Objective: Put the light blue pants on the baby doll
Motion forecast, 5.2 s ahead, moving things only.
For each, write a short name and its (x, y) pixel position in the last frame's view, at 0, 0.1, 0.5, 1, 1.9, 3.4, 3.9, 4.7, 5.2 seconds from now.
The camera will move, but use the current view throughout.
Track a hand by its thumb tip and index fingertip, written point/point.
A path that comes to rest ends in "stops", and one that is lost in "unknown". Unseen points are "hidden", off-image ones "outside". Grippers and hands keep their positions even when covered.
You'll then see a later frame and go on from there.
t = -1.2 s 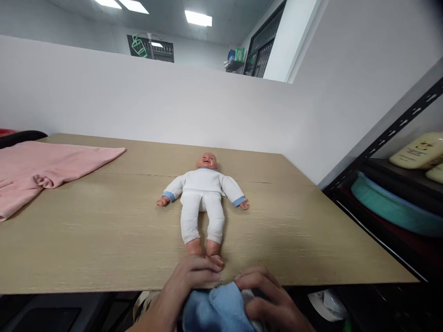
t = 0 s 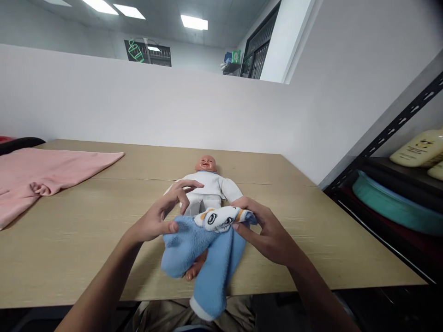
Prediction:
light blue pants: (209, 247) (209, 246) (207, 227) (208, 235) (208, 258) (205, 274) (207, 268) (203, 261) (203, 258)
left hand: (183, 231)/(184, 212) (185, 234)/(192, 205) (196, 201)/(201, 198) (185, 208)/(195, 206) (180, 259)/(201, 247) (185, 264)/(186, 266) (187, 258)/(193, 245) (184, 250)/(190, 238) (183, 248)/(188, 234)
right hand: (233, 220)/(232, 217) (231, 215)/(230, 213) (215, 233)/(221, 226) (214, 245)/(201, 220) (207, 251)/(199, 243) (208, 263)/(202, 251) (211, 254)/(207, 248) (210, 254)/(207, 239) (207, 250)/(209, 237)

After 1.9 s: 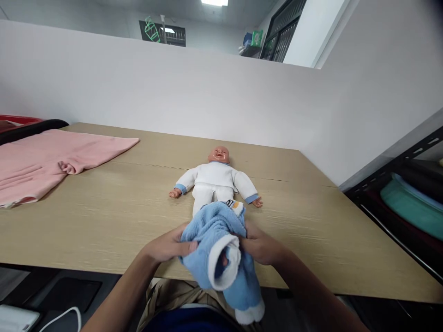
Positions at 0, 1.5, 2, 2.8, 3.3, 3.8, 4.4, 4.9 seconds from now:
light blue pants: (221, 249) (216, 262) (217, 257) (215, 250) (214, 247) (211, 244) stops
left hand: (196, 247)/(214, 237) (196, 250)/(197, 252) (199, 245)/(205, 234) (196, 237)/(203, 227) (195, 235)/(201, 223) (195, 236)/(198, 225) (195, 238)/(197, 218) (195, 234)/(197, 225)
right hand: (222, 243)/(212, 233) (219, 252)/(213, 240) (222, 244)/(218, 238) (221, 244)/(219, 230) (219, 239)/(221, 228) (221, 234)/(214, 220) (223, 243)/(212, 213) (221, 232)/(218, 230)

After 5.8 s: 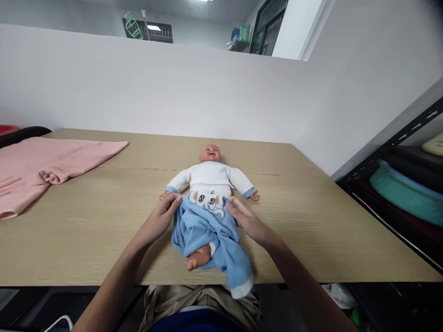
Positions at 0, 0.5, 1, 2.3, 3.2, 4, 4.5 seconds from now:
light blue pants: (208, 231) (211, 234) (216, 236) (220, 237) (219, 249) (215, 229) (216, 224)
left hand: (186, 197)/(185, 207) (197, 198)/(197, 196) (226, 209)/(226, 207) (227, 229)/(230, 228) (224, 245)/(228, 227) (229, 221)/(225, 212) (205, 223)/(197, 221)
right hand: (225, 205)/(221, 205) (233, 204)/(226, 197) (238, 242)/(223, 232) (239, 235)/(238, 226) (235, 254)/(238, 236) (242, 226)/(240, 213) (238, 196)/(239, 201)

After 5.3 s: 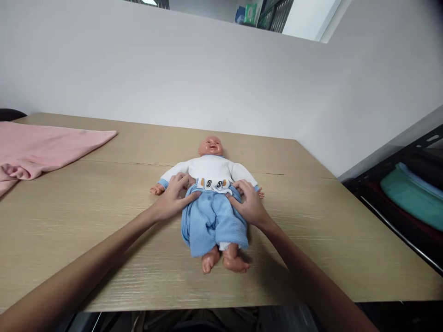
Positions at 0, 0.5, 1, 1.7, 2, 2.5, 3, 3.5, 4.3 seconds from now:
light blue pants: (214, 215) (214, 205) (218, 206) (222, 206) (222, 206) (219, 204) (219, 197) (219, 203) (218, 207)
left hand: (201, 193)/(194, 190) (203, 179)/(198, 182) (203, 179)/(198, 183) (200, 185)/(204, 182) (204, 186)/(203, 186) (198, 197)/(201, 186) (199, 184)/(202, 181) (196, 178)/(201, 177) (189, 172)/(191, 178)
right hand: (226, 195)/(231, 194) (226, 180)/(227, 179) (227, 180)/(227, 183) (242, 184)/(238, 188) (239, 187)/(242, 189) (238, 192)/(241, 195) (240, 182)/(234, 178) (244, 185)/(244, 184) (252, 179)/(253, 179)

